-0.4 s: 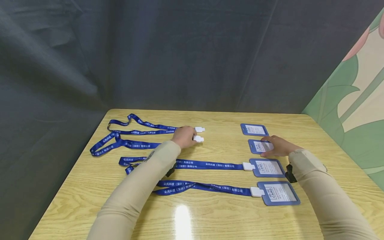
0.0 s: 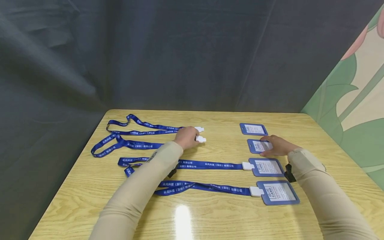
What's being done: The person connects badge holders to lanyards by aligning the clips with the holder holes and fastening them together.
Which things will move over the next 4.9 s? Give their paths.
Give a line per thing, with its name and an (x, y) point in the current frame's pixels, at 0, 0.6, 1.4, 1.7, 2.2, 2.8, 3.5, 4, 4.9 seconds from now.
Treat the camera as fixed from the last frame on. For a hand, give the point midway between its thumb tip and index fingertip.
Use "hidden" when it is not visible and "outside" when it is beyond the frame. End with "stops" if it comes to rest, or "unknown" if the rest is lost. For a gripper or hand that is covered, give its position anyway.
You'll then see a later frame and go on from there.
blue lanyard with white clip: (148, 146) (150, 146) (152, 147) (154, 146) (156, 147) (159, 147) (161, 147) (163, 148) (166, 148)
left hand: (203, 141) (206, 142) (209, 142) (211, 143) (214, 143) (219, 143) (223, 144) (223, 145) (227, 146)

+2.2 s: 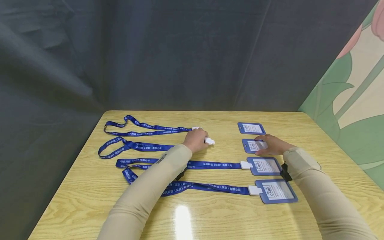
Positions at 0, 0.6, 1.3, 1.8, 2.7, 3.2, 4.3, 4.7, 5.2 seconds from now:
blue lanyard with white clip: (154, 147) (158, 149) (149, 145) (152, 145) (156, 145) (159, 144) (164, 144) (166, 144) (168, 144)
left hand: (212, 143) (217, 143) (221, 144) (221, 145) (225, 146) (228, 147) (232, 149) (235, 148) (237, 149)

